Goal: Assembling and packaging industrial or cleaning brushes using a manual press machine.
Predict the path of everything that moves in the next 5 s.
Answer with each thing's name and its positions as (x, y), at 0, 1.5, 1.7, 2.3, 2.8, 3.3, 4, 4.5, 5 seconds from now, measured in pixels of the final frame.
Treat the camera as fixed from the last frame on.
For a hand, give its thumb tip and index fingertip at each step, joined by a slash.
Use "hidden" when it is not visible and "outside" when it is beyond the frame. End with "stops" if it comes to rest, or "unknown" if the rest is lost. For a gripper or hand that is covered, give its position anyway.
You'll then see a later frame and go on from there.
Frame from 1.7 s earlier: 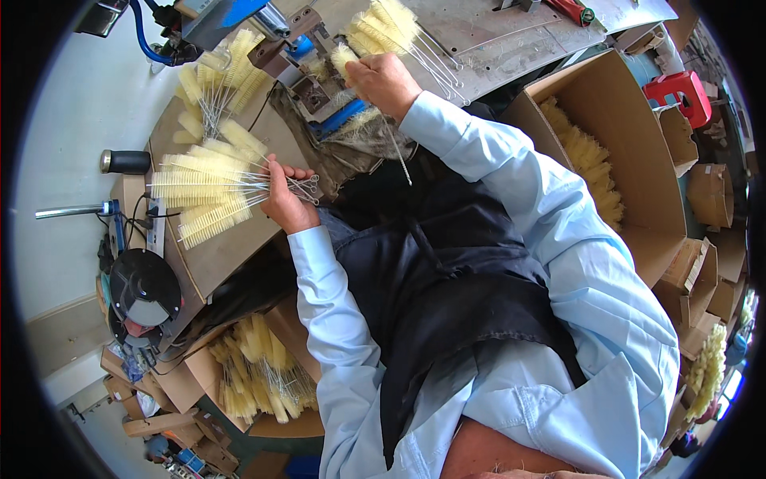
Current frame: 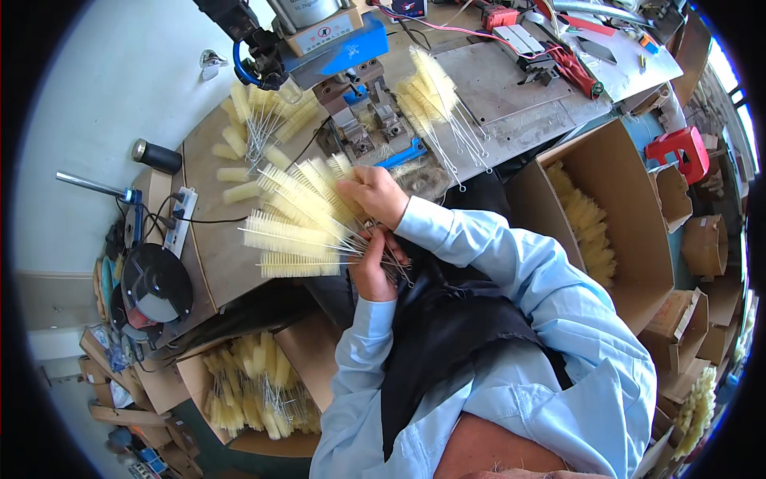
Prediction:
bunch of yellow wire-handled brushes: (309, 223) (250, 215) (251, 212) stops
yellow wire-handled brush: (348, 182) (333, 138) (333, 135) (392, 157) (391, 139) (391, 138) (391, 135) (390, 139) (396, 135)
left hand: (370, 230)/(379, 230) (303, 190)/(307, 199) stops
right hand: (339, 184)/(347, 191) (335, 137)/(320, 149) (330, 135)/(317, 145) (393, 165)/(387, 176) (397, 144)/(396, 157) unknown

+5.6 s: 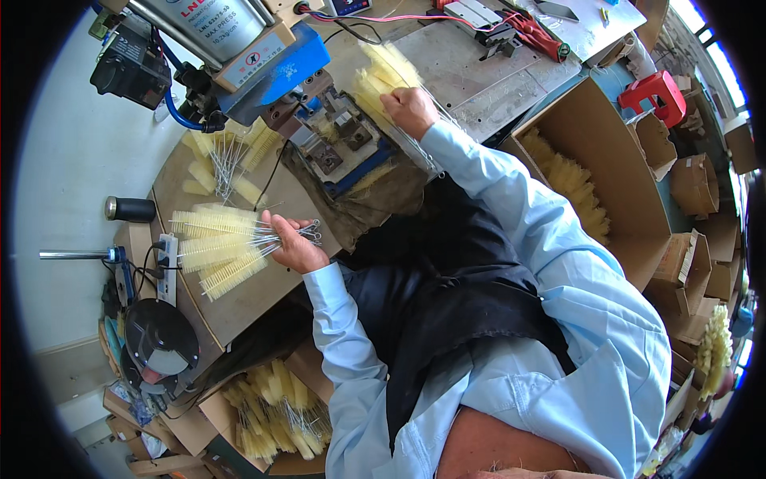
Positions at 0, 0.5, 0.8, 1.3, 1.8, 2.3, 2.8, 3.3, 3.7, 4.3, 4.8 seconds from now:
bunch of yellow wire-handled brushes: (231, 244) (266, 243) (283, 250) (237, 273) (232, 259) (232, 259) (233, 255) (232, 265) (261, 236) (255, 306) (234, 258)
yellow wire-handled brush: hidden hidden (318, 182) (301, 142) (314, 171) (354, 145) (357, 141) (378, 102) hidden hidden hidden
yellow wire-handled brush: hidden hidden hidden hidden hidden hidden hidden hidden hidden (333, 170) (299, 143)
left hand: (276, 218)/(268, 212) (319, 239)/(326, 225) (350, 249)/(356, 237) (286, 238)/(293, 240) (277, 227)/(282, 227) (277, 227)/(284, 230) (277, 226)/(284, 229) (266, 235)/(272, 225) (325, 236)/(330, 227) (299, 272)/(302, 267) (281, 227)/(281, 223)
right hand: (380, 100)/(390, 108) (315, 203)/(318, 198) (312, 190)/(316, 199) (322, 144)/(320, 172) (307, 149)/(301, 175) (358, 150)/(356, 171) (356, 137)/(359, 158) (374, 101)/(378, 116) (328, 180)/(332, 173) (338, 178)/(338, 204) (332, 143)/(320, 178)

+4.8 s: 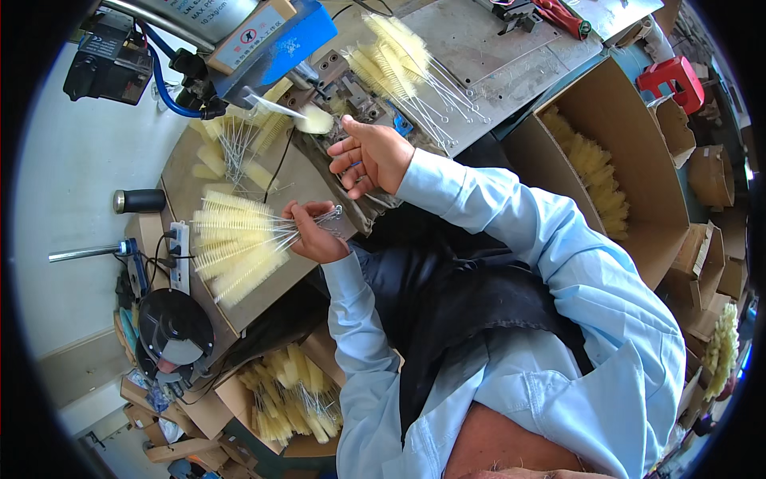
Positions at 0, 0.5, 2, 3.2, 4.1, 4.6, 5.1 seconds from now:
bunch of yellow wire-handled brushes: (245, 241) (244, 241) (247, 237) (253, 220) (252, 217) (255, 234) (257, 237)
yellow wire-handled brush: (311, 119) (332, 145) (373, 119) hidden hidden hidden hidden
yellow wire-handled brush: hidden hidden hidden (357, 163) (381, 119) (371, 116) (374, 114)
left hand: (294, 207)/(294, 202) (293, 207)/(298, 204) (292, 206)/(297, 203) (310, 197)/(310, 188) (305, 193)/(309, 191) (299, 199)/(307, 200) (297, 205)/(301, 200)
right hand: (347, 118)/(335, 155) (323, 113)/(312, 155) (377, 111)/(365, 137) (363, 160)/(367, 174) (386, 124)/(388, 144) (373, 112)/(377, 132) (374, 110)/(377, 131)

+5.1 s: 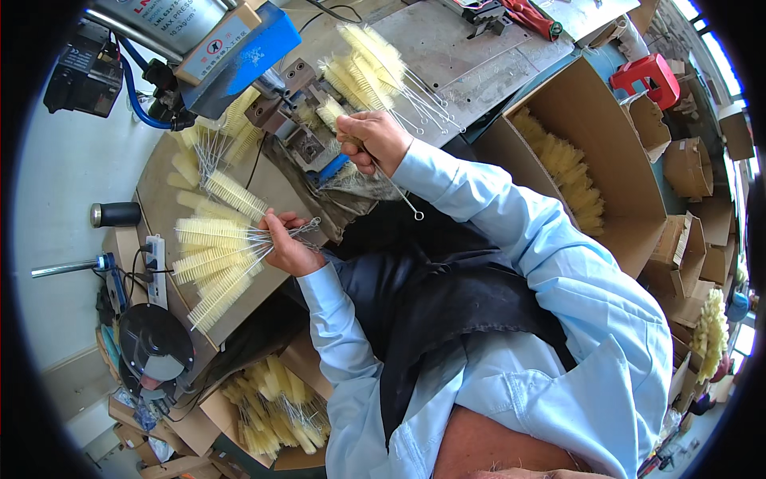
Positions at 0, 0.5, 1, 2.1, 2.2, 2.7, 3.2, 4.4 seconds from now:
yellow wire-handled brush: (341, 122) (354, 108) (366, 46) hidden hidden hidden hidden hidden
yellow wire-handled brush: hidden hidden hidden (290, 136) (288, 131) (283, 143) (311, 142) (343, 125)
left hand: (267, 215)/(272, 210) (267, 219)/(271, 214) (282, 215)/(285, 215) (275, 218)/(278, 215) (268, 215)/(270, 213) (270, 212)/(272, 211) (269, 212)/(273, 212) (264, 215)/(254, 210)
right hand: (341, 118)/(344, 139) (357, 109)/(360, 131) (353, 58)/(373, 48) (304, 122)/(302, 153) (310, 113)/(302, 154) (289, 119)/(279, 156) (310, 148)/(303, 167) (352, 121)/(351, 147)

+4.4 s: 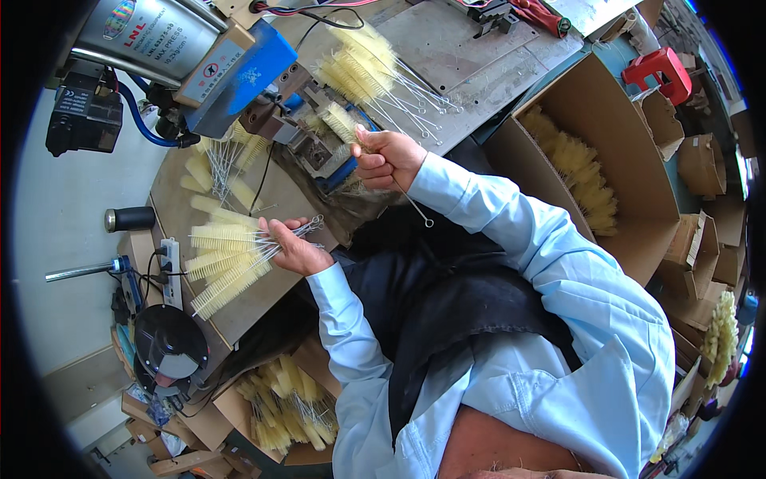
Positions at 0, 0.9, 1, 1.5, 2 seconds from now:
bunch of yellow wire-handled brushes: (236, 254) (270, 222) (279, 229) (279, 306) (240, 275)
yellow wire-handled brush: (348, 132) (411, 55) stops
yellow wire-handled brush: hidden (299, 184) (309, 183) (316, 158) (311, 155)
left hand: (274, 221)/(264, 216) (327, 229)/(325, 212) (348, 233)/(352, 218) (334, 283)/(332, 274) (282, 244)/(284, 238)
right hand: (358, 127)/(357, 153) (305, 201)/(315, 195) (301, 205)/(313, 207) (320, 151)/(318, 176) (312, 141)/(307, 167)

